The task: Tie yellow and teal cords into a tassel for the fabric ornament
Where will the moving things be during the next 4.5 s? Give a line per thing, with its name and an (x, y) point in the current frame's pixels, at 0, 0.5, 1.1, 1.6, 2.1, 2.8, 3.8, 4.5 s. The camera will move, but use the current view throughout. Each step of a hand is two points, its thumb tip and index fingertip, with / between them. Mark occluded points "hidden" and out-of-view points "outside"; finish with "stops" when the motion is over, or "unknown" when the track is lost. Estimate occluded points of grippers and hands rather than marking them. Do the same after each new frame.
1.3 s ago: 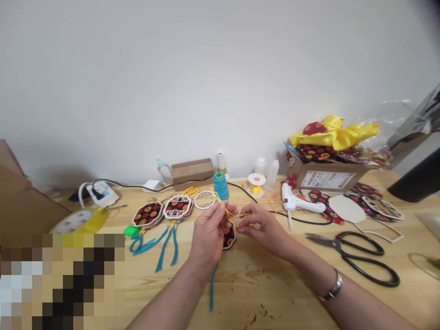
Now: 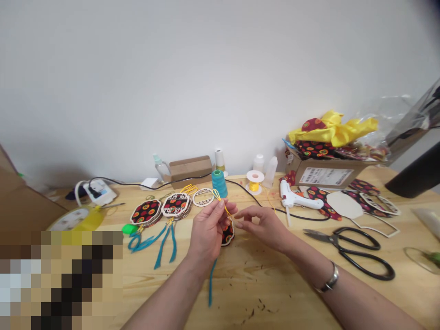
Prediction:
yellow cord: (226, 210) (227, 209) (227, 209) (226, 210) (231, 213) (248, 219) (267, 200) (252, 224)
left hand: (226, 202)/(226, 200) (227, 203)/(228, 201) (226, 203)/(227, 201) (224, 200)/(225, 199) (230, 205)/(235, 207) (251, 223)/(255, 232) (245, 220)/(252, 223) (249, 224)/(249, 203)
right hand: (238, 223)/(235, 220) (240, 230)/(239, 236) (244, 230)/(245, 235) (253, 230)/(252, 234) (255, 209)/(246, 208) (248, 218)/(251, 221) (294, 171)/(296, 180) (251, 209)/(256, 215)

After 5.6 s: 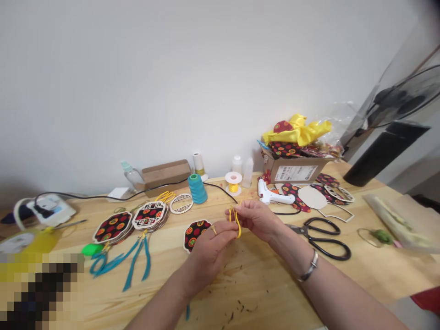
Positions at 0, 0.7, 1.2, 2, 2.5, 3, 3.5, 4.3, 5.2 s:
yellow cord: (235, 219) (232, 213) (226, 225) (218, 237) (221, 226) (223, 227) (231, 236) (221, 223) (222, 223)
left hand: (228, 241)/(243, 237) (221, 226)/(226, 218) (224, 223)/(236, 221) (221, 219)/(225, 225) (223, 221)/(226, 234) (226, 222)/(229, 228) (232, 235)/(235, 243) (222, 220)/(225, 229) (223, 221)/(224, 231)
right hand: (234, 208)/(238, 215) (238, 202)/(242, 205) (226, 220)/(229, 224) (230, 198)/(227, 209) (223, 212)/(226, 218) (227, 211)/(230, 218) (225, 225)/(228, 227) (224, 218)/(224, 220) (225, 218)/(225, 221)

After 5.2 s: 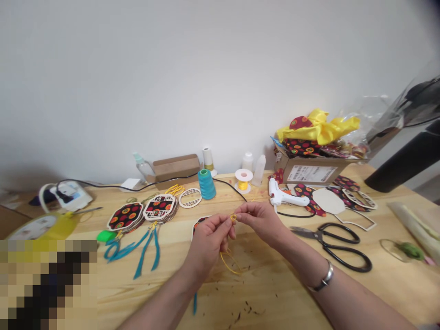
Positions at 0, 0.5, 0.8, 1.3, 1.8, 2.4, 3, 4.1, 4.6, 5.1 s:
left hand: (233, 219)/(234, 229) (228, 216)/(230, 227) (230, 216)/(231, 227) (229, 215)/(229, 213) (229, 215)/(228, 218) (229, 217)/(230, 217) (230, 217)/(232, 219) (229, 219)/(231, 220) (229, 218)/(229, 225) (227, 216)/(226, 222)

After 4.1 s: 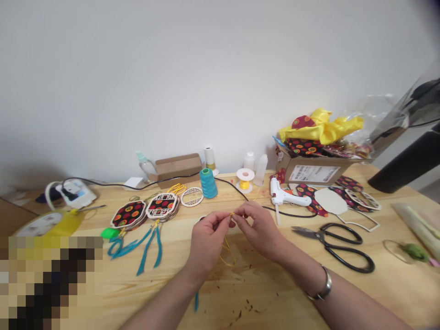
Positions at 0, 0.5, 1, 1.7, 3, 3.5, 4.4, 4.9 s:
left hand: (231, 218)/(233, 218) (231, 216)/(231, 224) (229, 215)/(228, 221) (232, 217)/(230, 222) (231, 215)/(232, 222) (235, 218)/(235, 227) (232, 216)/(233, 223) (231, 215)/(233, 220)
right hand: (235, 216)/(234, 224) (237, 216)/(236, 221) (237, 217)/(231, 222) (238, 217)/(232, 223) (235, 216)/(227, 211) (236, 214)/(236, 220) stops

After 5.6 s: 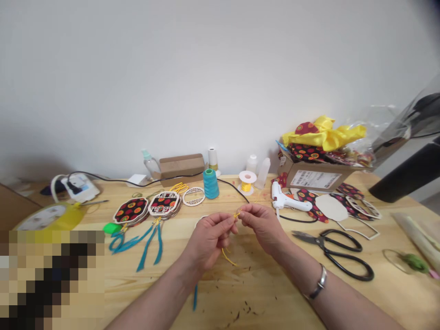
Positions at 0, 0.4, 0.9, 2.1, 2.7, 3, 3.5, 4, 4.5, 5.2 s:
right hand: (238, 214)/(239, 215) (236, 216)/(235, 216) (238, 220)/(232, 222) (237, 216)/(238, 219) (237, 217)/(235, 221) (237, 218)/(234, 220) (238, 215)/(239, 223) (237, 217)/(238, 225) (237, 216)/(235, 218) (237, 218)/(236, 223)

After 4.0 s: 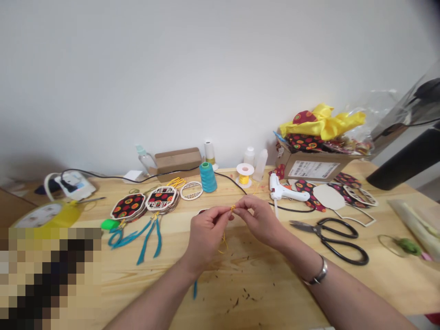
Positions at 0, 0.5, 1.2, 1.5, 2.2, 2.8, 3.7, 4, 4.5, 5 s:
right hand: (235, 209)/(236, 217) (234, 208)/(233, 210) (234, 210)/(233, 215) (235, 211)/(233, 216) (240, 204)/(237, 208) (232, 211)/(232, 214) (244, 197)/(243, 201) (241, 198)/(238, 199) (233, 213)/(227, 206) (234, 212)/(230, 208)

